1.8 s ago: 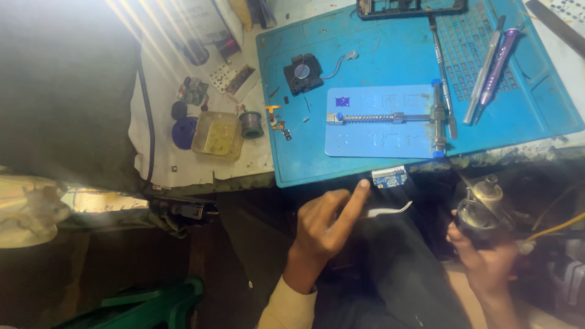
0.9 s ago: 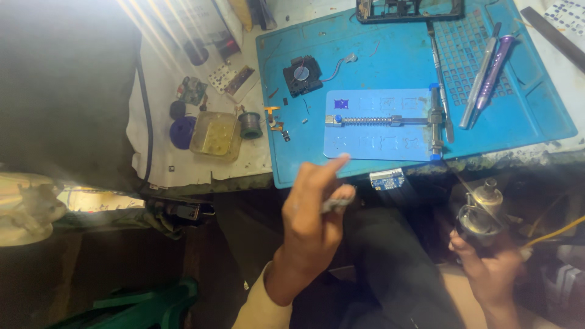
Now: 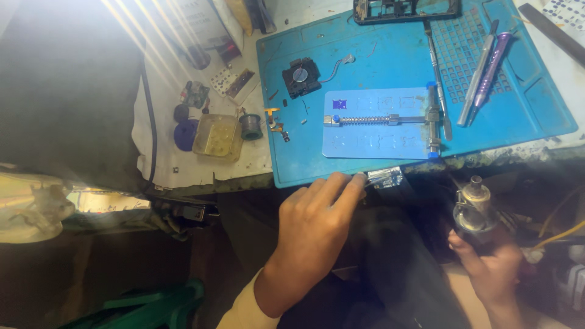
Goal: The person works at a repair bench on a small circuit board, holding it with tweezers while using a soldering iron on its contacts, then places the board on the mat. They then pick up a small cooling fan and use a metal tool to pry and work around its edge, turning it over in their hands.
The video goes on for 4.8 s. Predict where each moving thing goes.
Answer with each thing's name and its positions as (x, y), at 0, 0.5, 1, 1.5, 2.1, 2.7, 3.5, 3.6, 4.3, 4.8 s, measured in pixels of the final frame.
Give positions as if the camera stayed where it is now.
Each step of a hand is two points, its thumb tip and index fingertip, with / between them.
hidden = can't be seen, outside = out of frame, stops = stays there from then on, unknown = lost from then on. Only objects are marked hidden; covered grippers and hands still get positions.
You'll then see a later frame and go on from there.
curved metal tweezers: (369, 182) (369, 184) (372, 194) (373, 193) (372, 194) (359, 197) (356, 195) (363, 197) stops
hot air soldering gun: (473, 215) (477, 217) (469, 218) (430, 220) (415, 216) (416, 214) (412, 215) (414, 215) (415, 212) (410, 214)
left hand: (357, 198)/(359, 177) (363, 193)/(358, 190) (368, 204)/(365, 191) (365, 201)/(364, 195) (369, 206)/(366, 199) (365, 200)/(361, 196) (357, 204)/(353, 190) (366, 207)/(360, 189) (362, 212)/(353, 198) (362, 213)/(353, 199)
right hand: (454, 237)/(466, 222) (458, 238)/(468, 224) (452, 238)/(465, 221) (414, 234)/(431, 215) (403, 229)/(416, 218) (402, 227)/(414, 217) (399, 230)/(416, 218) (403, 229)/(416, 216) (404, 227)/(414, 213) (399, 226)/(411, 214)

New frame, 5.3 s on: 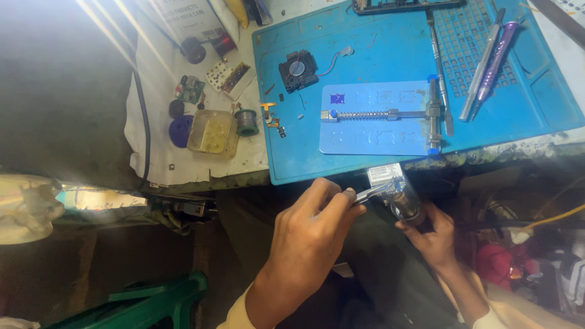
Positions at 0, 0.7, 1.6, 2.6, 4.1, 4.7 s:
left hand: (361, 209)/(351, 195) (355, 205)/(354, 197) (363, 205)/(351, 191) (357, 217)/(363, 206) (367, 212)/(364, 213) (364, 201)/(363, 188)

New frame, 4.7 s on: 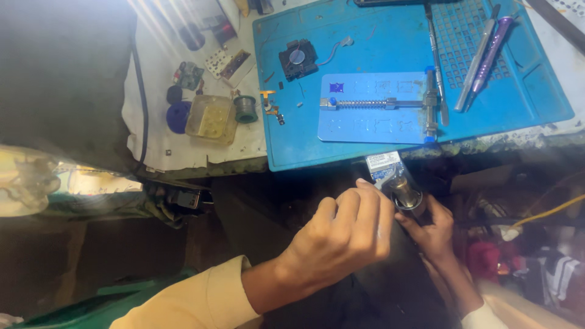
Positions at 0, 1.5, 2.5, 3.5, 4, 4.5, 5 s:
curved metal tweezers: hidden (366, 170) (344, 179) (270, 136) (303, 191) (332, 198) (335, 163)
hot air soldering gun: (408, 198) (407, 199) (410, 198) (413, 194) (430, 197) (458, 204) (460, 205)
left hand: (360, 192)/(359, 180) (362, 173)/(342, 189) (344, 191)/(324, 200) (276, 142)/(262, 145) (319, 187)/(298, 176) (323, 168)/(320, 145) (339, 149)/(323, 137)
right hand: (394, 215)/(408, 199) (396, 214)/(411, 199) (398, 212)/(409, 199) (402, 207)/(412, 189) (417, 216)/(429, 201) (441, 222)/(452, 210) (443, 224)/(452, 210)

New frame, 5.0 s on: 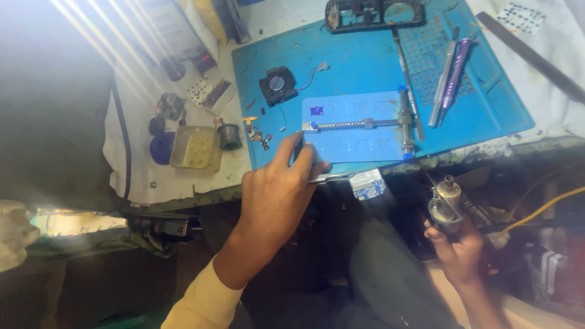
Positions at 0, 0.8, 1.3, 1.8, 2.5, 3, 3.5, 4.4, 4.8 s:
curved metal tweezers: (322, 179) (295, 141) (308, 178) (286, 195) (305, 203) (309, 209) (311, 209) (416, 264) (471, 222)
hot air soldering gun: (445, 210) (576, 106) outside outside outside outside hidden hidden hidden
left hand: (325, 166)/(309, 155) (312, 143)/(307, 134) (327, 166)/(336, 162) (309, 194)/(313, 175) (323, 210)/(338, 191) (327, 215)/(343, 195) (325, 217)/(344, 190) (416, 276)/(415, 255) (344, 209)/(340, 184)
right hand: (432, 229)/(439, 214) outside outside outside outside outside outside (442, 262)/(423, 252) (461, 229)/(461, 208)

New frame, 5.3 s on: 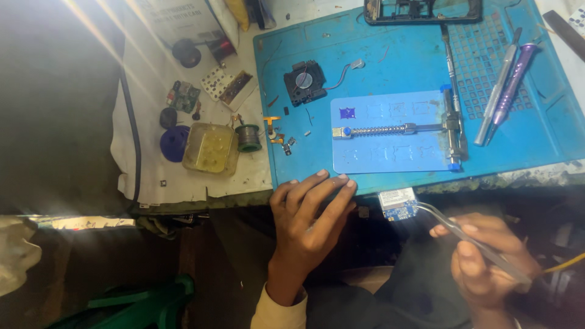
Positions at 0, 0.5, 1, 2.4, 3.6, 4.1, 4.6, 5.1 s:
curved metal tweezers: (473, 242) (467, 244) (464, 241) (489, 235) (407, 130) (377, 120) (411, 124) (543, 178)
left hand: (348, 202)/(352, 184) (343, 209)/(343, 198) (324, 221)/(309, 219) (325, 220)/(308, 208) (328, 202)/(316, 194) (328, 196)/(318, 190) (320, 187)/(315, 182) (342, 190)/(328, 170)
right hand: (467, 247)/(472, 228) (454, 246)/(458, 229) (460, 246)/(461, 232) (485, 240)/(484, 233) (385, 146)/(371, 128) (365, 132)/(353, 121) (379, 131)/(367, 116) (573, 202)/(556, 187)

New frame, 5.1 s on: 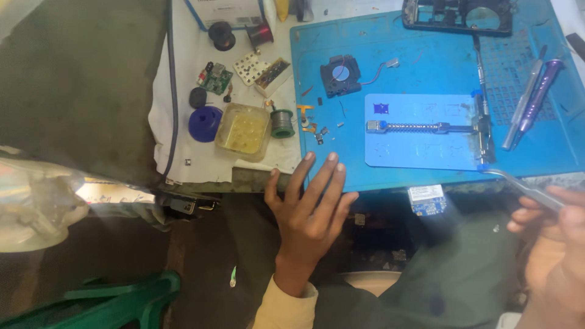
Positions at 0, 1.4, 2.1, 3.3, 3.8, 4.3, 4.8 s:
curved metal tweezers: (539, 196) (484, 244) (489, 251) (501, 260) (401, 91) (376, 104) (486, 124)
left hand: (353, 191)/(341, 169) (346, 194)/(315, 173) (348, 194)/(317, 172) (347, 195)/(321, 175) (311, 196)/(295, 185) (313, 193)/(297, 181) (318, 195)/(304, 185)
right hand: (567, 220)/(550, 206) (482, 246)/(481, 230) (489, 252)/(484, 233) (518, 276)/(512, 258) (382, 99)/(372, 91) (361, 111)/(355, 97) (510, 138)/(496, 128)

